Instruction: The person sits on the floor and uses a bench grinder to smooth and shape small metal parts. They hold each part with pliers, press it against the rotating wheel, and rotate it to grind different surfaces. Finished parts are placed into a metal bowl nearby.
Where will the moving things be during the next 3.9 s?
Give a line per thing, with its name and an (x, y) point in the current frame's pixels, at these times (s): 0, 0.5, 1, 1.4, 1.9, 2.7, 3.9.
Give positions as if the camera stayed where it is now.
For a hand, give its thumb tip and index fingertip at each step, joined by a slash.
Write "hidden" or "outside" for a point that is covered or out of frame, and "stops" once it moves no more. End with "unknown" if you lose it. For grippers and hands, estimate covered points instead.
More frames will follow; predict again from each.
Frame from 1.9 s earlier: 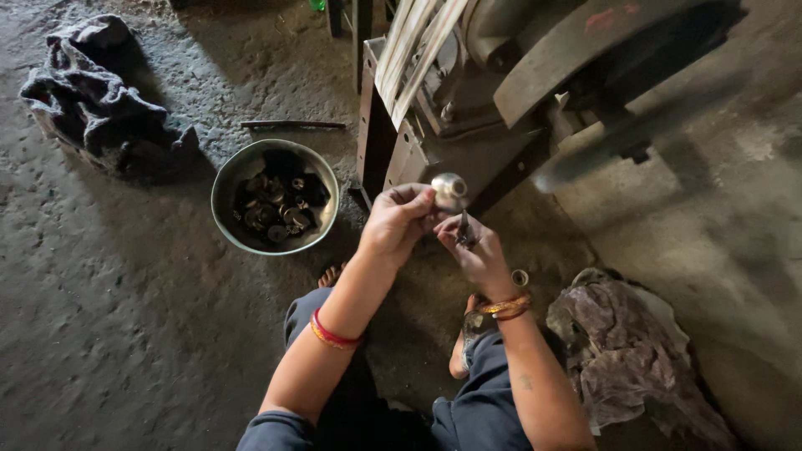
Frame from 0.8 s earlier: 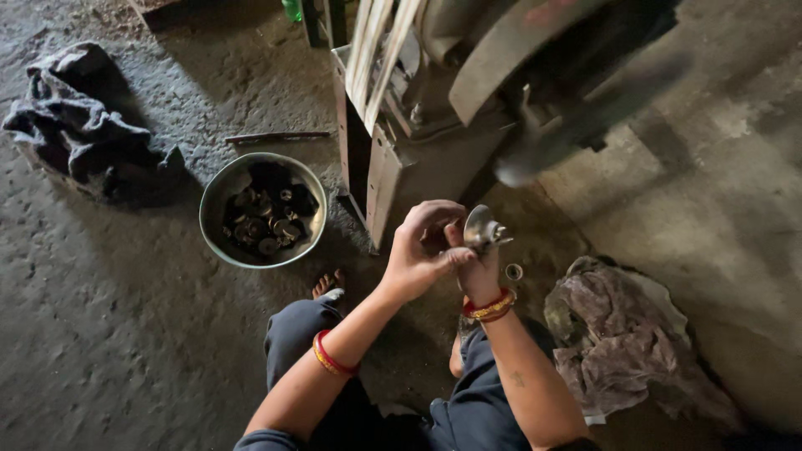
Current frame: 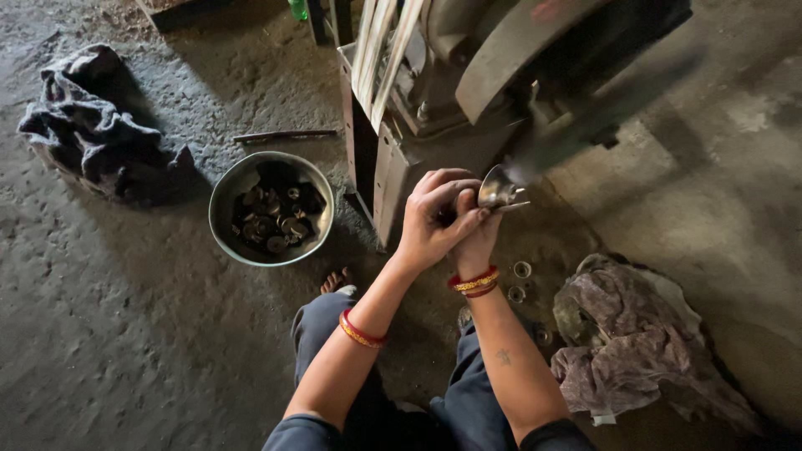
bell-shaped brass part: (497, 189) (509, 185) (505, 193) (508, 194) (507, 194) (516, 195) (514, 198)
metal pliers: (504, 208) (513, 201) (512, 213) (512, 217) (511, 216) (519, 212) (516, 221)
left hand: (481, 215)/(477, 184) (487, 203)/(479, 184) (481, 217)/(478, 193) (484, 217)/(479, 196) (485, 216)/(483, 199) stops
right hand: (473, 199)/(473, 194) (509, 202)/(499, 194) (513, 209)/(504, 200) (516, 213)/(507, 202) (502, 213)/(493, 202) (494, 208)/(490, 199) (501, 214)/(487, 220)

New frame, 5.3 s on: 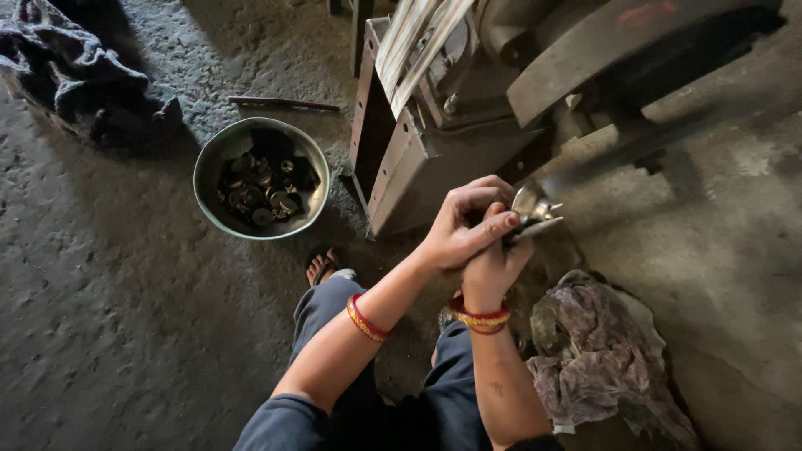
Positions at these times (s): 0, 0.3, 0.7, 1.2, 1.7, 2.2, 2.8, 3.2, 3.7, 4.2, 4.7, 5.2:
bell-shaped brass part: (533, 203) (536, 203) (540, 202) (544, 195) (543, 199) (540, 202) (548, 193) (538, 199) (522, 213) (508, 223) (516, 209) (508, 203)
metal pliers: (533, 228) (538, 228) (542, 227) (541, 221) (545, 226) (542, 227) (544, 217) (534, 226) (516, 233) (513, 242) (514, 229) (501, 224)
left hand: (516, 222)/(510, 218) (519, 219)/(511, 219) (524, 220)/(503, 219) (529, 207)/(492, 214) (522, 216)/(503, 216) (523, 219)/(506, 217) (535, 202)/(504, 203) (527, 210)/(496, 213) (505, 234)/(523, 199) (498, 251)/(521, 199) (515, 232)/(517, 185) (513, 225)/(515, 196)
right hand: (494, 214)/(502, 213) (497, 216)/(497, 213) (502, 215)/(504, 215) (507, 206)/(507, 205) (503, 213)/(508, 215) (501, 214)/(506, 213) (514, 199)/(503, 189) (499, 208)/(496, 204) (495, 217)/(502, 206) (482, 237)/(484, 216) (485, 213)/(489, 201) (477, 206)/(479, 200)

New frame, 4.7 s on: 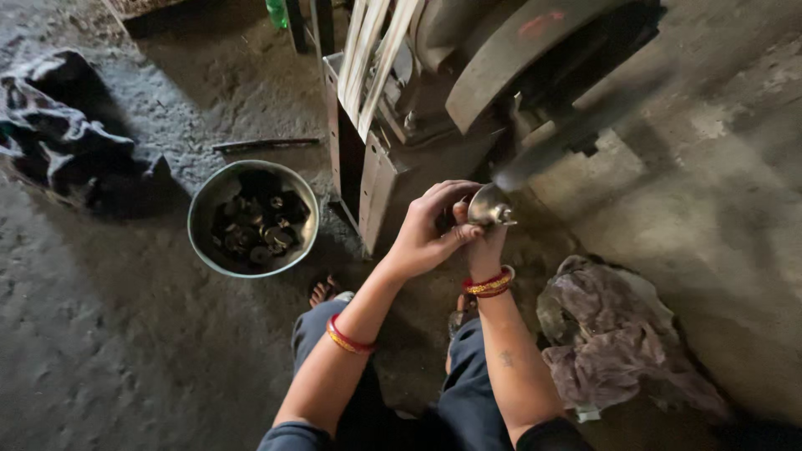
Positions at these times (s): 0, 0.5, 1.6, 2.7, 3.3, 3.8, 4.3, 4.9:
left hand: (484, 232)/(479, 186) (484, 224)/(483, 196) (492, 223)/(482, 197) (487, 221)/(480, 195) (485, 214)/(480, 192) (476, 217)/(479, 197) (479, 210)/(478, 195) (478, 222)/(476, 203)
right hand: (465, 214)/(469, 202) (457, 209)/(459, 202) (452, 207)/(453, 203) (453, 202)/(464, 198) (462, 203)/(468, 198) (452, 199)/(462, 196) (458, 199)/(466, 194) (455, 211)/(464, 204)

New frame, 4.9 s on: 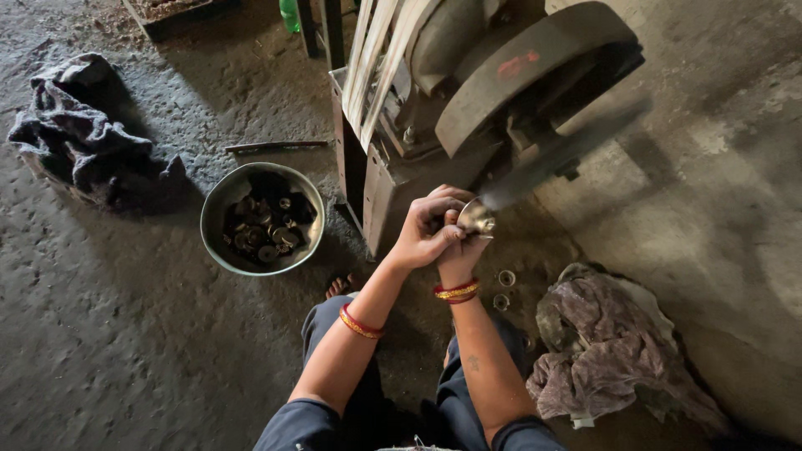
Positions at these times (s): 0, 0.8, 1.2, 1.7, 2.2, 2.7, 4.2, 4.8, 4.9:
metal pliers: (481, 237) (493, 237) (482, 236) (481, 232) (484, 231) (494, 226) (487, 238) stops
left hand: (464, 234)/(467, 214) (482, 234)/(472, 216) (468, 234)/(468, 214) (465, 232)/(467, 210) (468, 229)/(469, 209) (476, 223)/(469, 210) (468, 236)/(471, 213) stops
right hand: (452, 219)/(462, 212) (493, 226)/(482, 214) (448, 215)/(464, 208) (450, 215)/(455, 211) (453, 213)/(470, 203) (461, 209)/(466, 206) (455, 220)/(470, 211) (483, 220)/(476, 209) (472, 217)/(476, 210)

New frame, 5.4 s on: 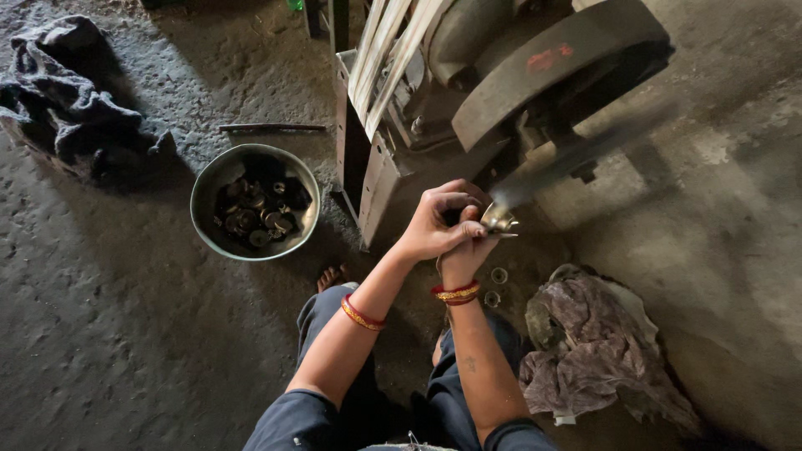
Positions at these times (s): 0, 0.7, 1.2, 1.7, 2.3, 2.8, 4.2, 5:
bell-shaped brass part: (497, 218) (492, 215) (495, 212) (498, 205) (499, 193) (492, 215) (514, 205) (516, 203)
metal pliers: (501, 236) (497, 233) (500, 231) (520, 207) (509, 222) (499, 234) (511, 222) (515, 219)
left hand: (486, 231)/(478, 213) (482, 231)/(481, 209) (485, 232)/(481, 205) (486, 207)/(502, 202) (496, 223)/(499, 180) (489, 240)/(489, 188) (501, 207)/(503, 201) (502, 203)/(503, 206)
right hand: (468, 214)/(481, 209) (470, 219)/(482, 207) (473, 213)/(482, 206) (482, 204)/(487, 203) (450, 199)/(433, 194) (493, 217)/(470, 218) (487, 207)/(480, 199) (490, 204)/(486, 200)

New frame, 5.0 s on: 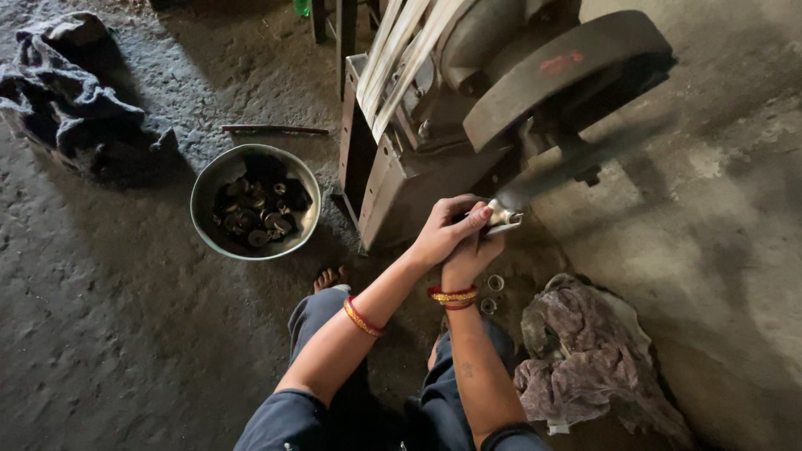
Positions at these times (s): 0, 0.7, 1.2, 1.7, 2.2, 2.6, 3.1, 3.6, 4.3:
metal pliers: (501, 229) (484, 243) (490, 239) (499, 234) (505, 232) (497, 235) (505, 231) (512, 228) (506, 235)
left hand: (488, 213)/(489, 216) (471, 220)/(488, 218) (479, 218)/(488, 218) (485, 215)/(487, 218) (491, 212)/(491, 218) (480, 213)/(491, 217) (490, 208)/(486, 222) (491, 203)/(495, 212) (483, 211)/(494, 208)

